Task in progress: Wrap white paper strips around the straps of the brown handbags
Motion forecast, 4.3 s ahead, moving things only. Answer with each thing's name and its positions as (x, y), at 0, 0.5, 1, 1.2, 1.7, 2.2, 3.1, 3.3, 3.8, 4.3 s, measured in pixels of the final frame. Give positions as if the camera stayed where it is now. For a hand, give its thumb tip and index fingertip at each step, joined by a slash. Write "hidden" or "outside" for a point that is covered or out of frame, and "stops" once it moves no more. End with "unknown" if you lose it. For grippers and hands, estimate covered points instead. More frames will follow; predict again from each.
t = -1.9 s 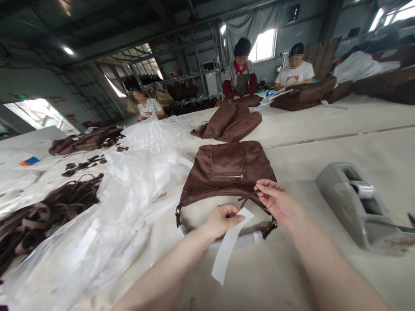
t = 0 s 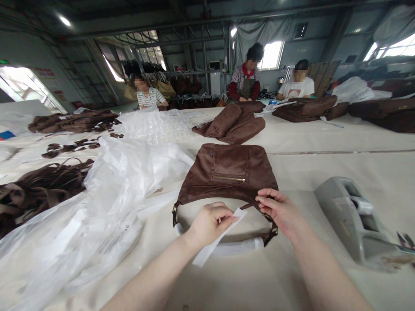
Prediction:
brown suede handbag: (230, 173) (229, 173) (230, 173) (230, 174) (232, 173) (233, 173) (237, 174) stops
white paper strip: (217, 238) (222, 250) (215, 254) (209, 256) (208, 258) (202, 247) (220, 235) (222, 234) (233, 229) (236, 229)
left hand: (236, 217)/(236, 221) (236, 216)/(228, 229) (240, 226)/(231, 236) (240, 227)/(236, 234) (240, 228)/(232, 237) (237, 226)/(226, 232) (250, 220)/(243, 223) (253, 220)/(246, 222) (264, 216)/(257, 216) (267, 216)/(254, 221)
right hand: (258, 198)/(259, 194) (248, 209)/(246, 202) (250, 214)/(245, 205) (245, 220)/(238, 210) (257, 224)/(246, 208) (251, 223)/(242, 216) (265, 217)/(253, 213) (281, 211)/(269, 204) (274, 211)/(270, 208) (272, 211)/(269, 208)

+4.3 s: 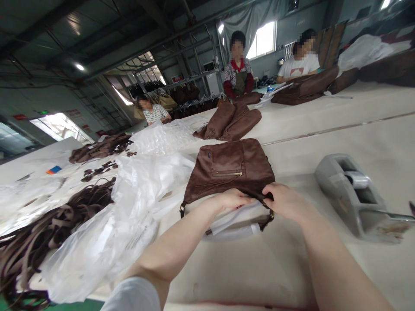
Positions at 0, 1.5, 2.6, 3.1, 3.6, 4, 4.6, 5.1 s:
brown suede handbag: (230, 168) (215, 171) stops
white paper strip: (232, 218) (235, 233) (251, 207) (232, 220) (234, 221) (254, 208) (257, 207) (246, 232)
left hand: (258, 203)/(250, 210) (260, 216)/(261, 205) (257, 202)/(256, 211) (257, 195)/(253, 206) (257, 198)/(255, 207) (258, 208)/(258, 215) (258, 203)/(261, 214) (258, 204)/(258, 214)
right hand: (266, 198)/(264, 196) (260, 201)/(264, 212) (288, 208)/(289, 206) (390, 205)/(382, 208) (403, 240)/(393, 245) (262, 203)/(262, 210) (261, 207)/(261, 213) (260, 211)/(261, 218)

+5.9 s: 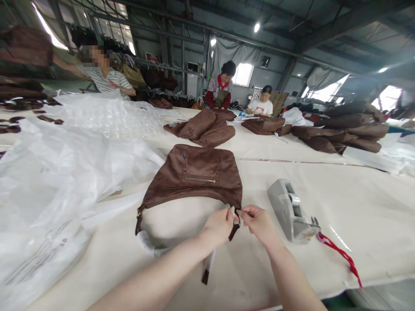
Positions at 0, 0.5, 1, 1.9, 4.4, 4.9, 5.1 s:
brown suede handbag: (197, 175) (198, 175) (198, 175) (198, 176) (210, 179) stops
white paper strip: (211, 257) (233, 216) (210, 259) (198, 238) (200, 229) stops
left hand: (233, 208)/(237, 222) (228, 225)/(232, 224) (230, 215)/(232, 227) (225, 217)/(220, 222) unknown
right hand: (240, 211)/(241, 217) (239, 204)/(239, 222) (234, 218)/(234, 229) (239, 217)/(232, 207) unknown

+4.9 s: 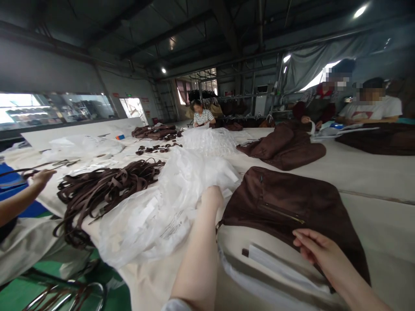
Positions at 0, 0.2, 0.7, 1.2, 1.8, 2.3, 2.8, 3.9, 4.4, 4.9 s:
white paper strip: hidden (237, 201) (266, 219) (252, 212) (261, 239) (256, 237) (254, 238) (268, 248) (263, 251) (275, 255)
left hand: (221, 200)/(221, 197) (247, 193)/(242, 186) (278, 202)/(273, 206) (272, 194)/(263, 197) (292, 237)/(284, 235) (287, 233)/(275, 235) (283, 235)/(268, 234) (304, 237)/(291, 246) (290, 238)/(275, 241) (293, 234)/(285, 246)
right hand: (295, 233)/(293, 236) (300, 239)/(297, 241) (286, 245)/(283, 250) (288, 232)/(293, 244) (332, 227)/(331, 222) (323, 230)/(325, 222) (318, 232)/(319, 225) (306, 231)/(294, 222) (302, 241)/(288, 232) (316, 238)/(305, 228)

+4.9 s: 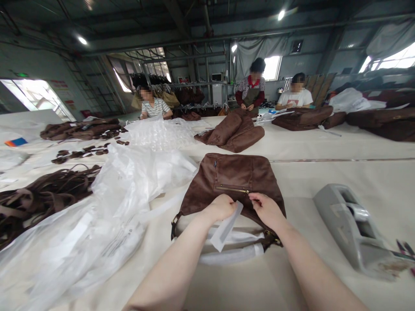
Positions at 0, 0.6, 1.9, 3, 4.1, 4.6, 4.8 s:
white paper strip: (226, 226) (229, 218) (237, 195) (220, 225) (220, 215) stops
left hand: (239, 204)/(234, 216) (238, 195)/(236, 203) (235, 194)/(236, 196) (242, 196)/(242, 205) (240, 195)/(238, 204) stops
right hand: (255, 202)/(248, 196) (249, 202)/(246, 198) (239, 196)/(238, 197) (240, 193)/(242, 200) (409, 251)/(400, 251) unknown

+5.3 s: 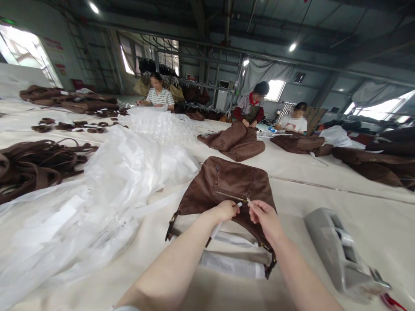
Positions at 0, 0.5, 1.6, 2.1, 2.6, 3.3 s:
white paper strip: (219, 227) (216, 230) (227, 234) (246, 210) (228, 229) (274, 229)
left hand: (240, 208)/(239, 214) (239, 211)/(239, 215) (245, 204)/(245, 210) (243, 213)/(244, 212) (244, 211)/(246, 215) (243, 195)/(240, 202)
right hand: (251, 204)/(251, 210) (239, 206)/(241, 213) (248, 208)/(247, 212) (248, 207)/(248, 215) (246, 207)/(245, 214) (268, 202)/(269, 208)

